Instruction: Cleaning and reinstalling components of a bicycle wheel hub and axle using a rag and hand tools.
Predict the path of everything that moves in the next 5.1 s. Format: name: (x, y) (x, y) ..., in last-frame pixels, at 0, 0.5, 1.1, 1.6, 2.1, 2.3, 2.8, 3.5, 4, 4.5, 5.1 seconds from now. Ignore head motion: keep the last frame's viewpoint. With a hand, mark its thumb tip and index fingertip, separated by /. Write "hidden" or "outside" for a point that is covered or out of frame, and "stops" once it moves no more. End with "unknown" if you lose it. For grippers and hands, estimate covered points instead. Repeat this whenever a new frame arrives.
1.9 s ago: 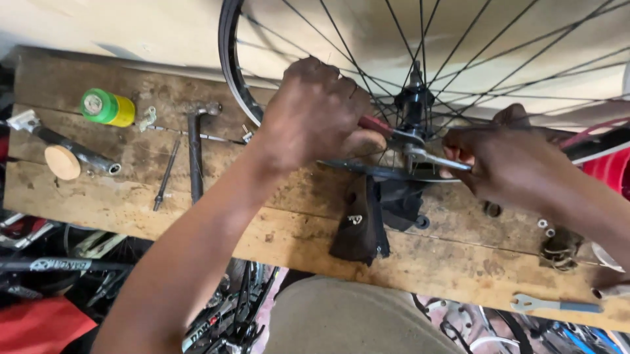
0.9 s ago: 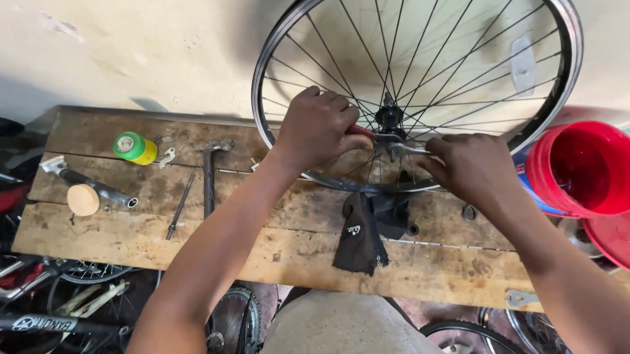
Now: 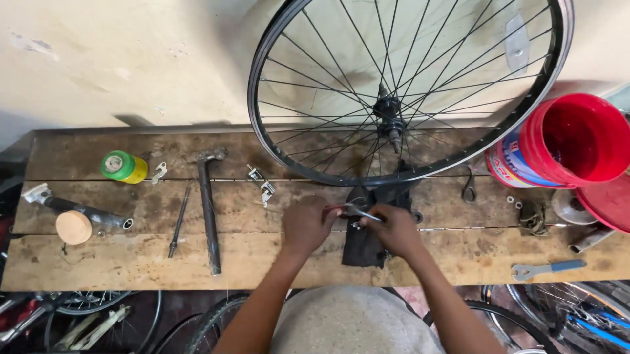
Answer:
spoked bicycle wheel: (388, 110) (388, 110) (394, 118) (413, 146) (429, 165) (431, 167) (428, 159) (425, 163) (401, 147) (388, 140) (395, 140)
red-handled cone wrench: (335, 209) (343, 219) stops
silver double open-ended wrench: (368, 215) (360, 214) (360, 214) hidden hidden hidden hidden hidden (379, 221) (414, 228) (476, 240)
left hand: (337, 212)/(327, 211) (356, 164)/(351, 150) (368, 147)/(367, 133) (399, 175)/(391, 179) (432, 194)/(426, 220) (429, 190)/(419, 213) (426, 198)/(417, 200) (420, 206)/(410, 204) (404, 185)/(388, 181) (398, 183)/(383, 186) (408, 180)/(389, 185)
right hand: (364, 221)/(366, 218) (386, 160)/(398, 161) (404, 146)/(393, 166) (437, 184)/(417, 200) (454, 205)/(437, 227) (463, 200)/(462, 224) (463, 189)/(444, 209) (457, 185)/(447, 213) (398, 222)/(395, 222) (370, 221)/(372, 208) (475, 248)/(454, 252)

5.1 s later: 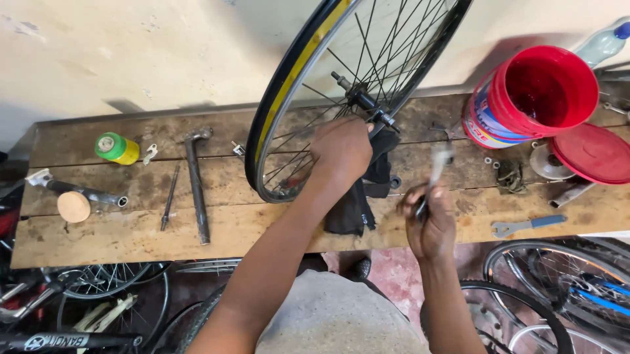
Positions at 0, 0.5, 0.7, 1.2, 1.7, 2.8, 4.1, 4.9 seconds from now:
spoked bicycle wheel: (364, 100) (367, 90) (364, 87) (366, 84) (366, 85) (367, 96) (352, 109) (328, 121)
silver double open-ended wrench: (434, 177) (430, 149) (427, 166) (379, 129) (393, 146) (361, 202) (344, 189) (381, 201)
left hand: (373, 131)/(359, 141) (370, 112)/(354, 126) (368, 110)/(348, 125) (366, 112)/(350, 127) (368, 111)/(352, 126) (364, 112)/(361, 126) (338, 148)/(322, 151) (338, 143)/(290, 123)
right hand: (437, 188)/(418, 194) (417, 155)/(403, 161) (427, 165)/(416, 162) (374, 142)/(365, 158) (384, 154)/(369, 181) (405, 107)/(392, 137) (347, 194)/(354, 192) (385, 210)/(385, 216)

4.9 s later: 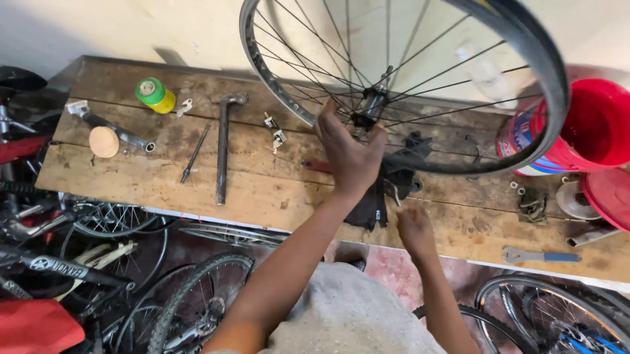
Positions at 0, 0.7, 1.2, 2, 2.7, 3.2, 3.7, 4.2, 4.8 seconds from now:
spoked bicycle wheel: (373, 104) (357, 102) (353, 123) (349, 122) (341, 119) (355, 108) (388, 94) (392, 100) (395, 88)
silver double open-ended wrench: (398, 200) (439, 199) (475, 178) (404, 112) (422, 105) (439, 169) (438, 180) (437, 195) (437, 195)
left hand: (377, 128)/(335, 98) (355, 112)/(310, 96) (350, 128)/(342, 119) (343, 120)/(335, 128) (344, 126)/(324, 129) (353, 118)/(320, 108) (391, 110)/(359, 107) (385, 117)/(384, 119) (389, 105)/(385, 118)
right hand: (400, 211)/(398, 216) (441, 206)/(441, 223) (459, 180)/(450, 185) (413, 125)/(412, 131) (416, 111)/(413, 124) (432, 177)/(429, 185) (423, 159)/(418, 161) (391, 134)/(406, 139) (403, 117)/(412, 134)

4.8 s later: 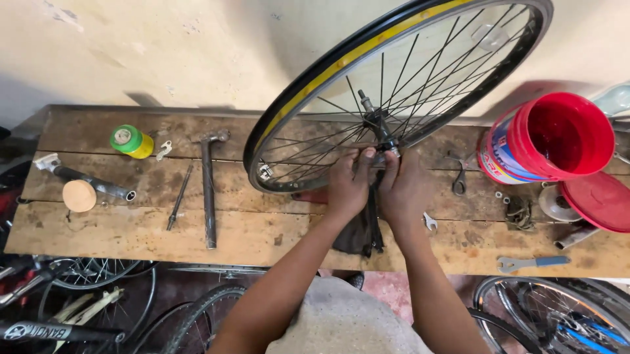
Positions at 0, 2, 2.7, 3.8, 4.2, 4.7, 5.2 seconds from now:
spoked bicycle wheel: (378, 125) (392, 124) (392, 127) (385, 108) (379, 97) stops
black rag: (396, 204) (396, 204) (396, 204) (396, 204) (395, 179) (417, 184) (369, 186)
left hand: (375, 145)/(372, 154) (384, 150)/(389, 151) (386, 142)/(385, 161) (370, 126)/(377, 123) (361, 113)/(370, 110) (352, 136)/(342, 111) (354, 174)/(365, 191)
right hand: (389, 152)/(399, 166) (420, 151)/(413, 178) (419, 149)/(399, 174) (398, 167)/(389, 180) (383, 194)/(392, 181) (441, 176)/(429, 179) (350, 194)/(337, 195)

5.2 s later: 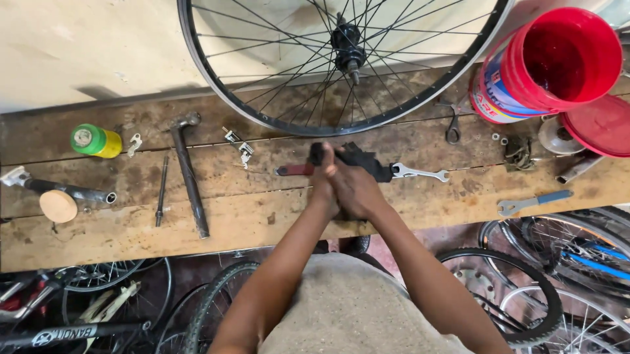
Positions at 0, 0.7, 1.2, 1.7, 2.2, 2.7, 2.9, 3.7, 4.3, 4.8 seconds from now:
silver double open-ended wrench: (420, 173) (420, 173) (409, 171) (431, 169) (444, 195) stops
black rag: (340, 157) (345, 150) (330, 154) (326, 164) (339, 175) (284, 168) (281, 169) (330, 161) (337, 193) (347, 196)
black zippered cloth with white logo: (350, 194) (350, 194) (350, 194) (350, 194) (350, 194) (350, 194) (350, 194) (278, 167) (271, 177) (271, 177)
small black axle nut: hidden hidden hidden (397, 158) (393, 161) (390, 176) (381, 183) (394, 185) (403, 166) (383, 184)
left hand: (334, 139)/(350, 155) (350, 155)/(352, 142) (341, 146)/(339, 155) (345, 160)/(337, 155) (347, 163)/(344, 164) (304, 169)/(286, 170) (299, 172)/(272, 148) (303, 166)/(309, 165) (310, 164)/(317, 161) (318, 165)/(319, 166)
right hand: (331, 163)/(321, 165) (340, 179)/(354, 137) (395, 175)/(409, 154) (426, 177)/(433, 162) (394, 166)/(396, 163) (392, 174)/(389, 177) (382, 179)/(386, 176) (392, 184)/(390, 185) (388, 172)/(399, 158) (373, 197)/(388, 172)

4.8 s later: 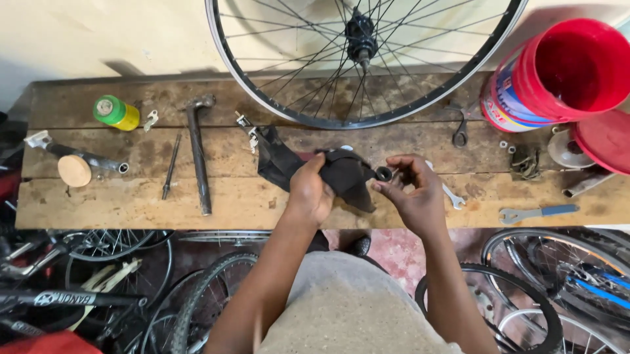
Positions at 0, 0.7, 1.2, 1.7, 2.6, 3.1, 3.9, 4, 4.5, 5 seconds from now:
black rag: (346, 177) (364, 177) (378, 184) (377, 175) (399, 171) (392, 173) (373, 154) (373, 152) (395, 153) (431, 157)
small black axle nut: (384, 174) (345, 161) (340, 151) (342, 141) (359, 143) (353, 145) hidden hidden hidden hidden
left hand: (324, 153)/(325, 155) (358, 163)/(354, 153) (351, 154)/(350, 140) (351, 146)/(353, 130) (376, 143)/(378, 129) (366, 145)/(366, 136) (340, 157)/(350, 141) (333, 147)/(345, 127) (345, 138)/(352, 114) (411, 148)/(419, 132)
right hand: (373, 185)/(390, 162) (392, 167)/(394, 158) (423, 159)/(399, 171) (389, 200)/(389, 186) (386, 174)/(386, 166) (385, 183)/(387, 165) (359, 153)/(355, 163) (352, 150)/(349, 159) (365, 159)/(363, 165) (411, 164)/(410, 167)

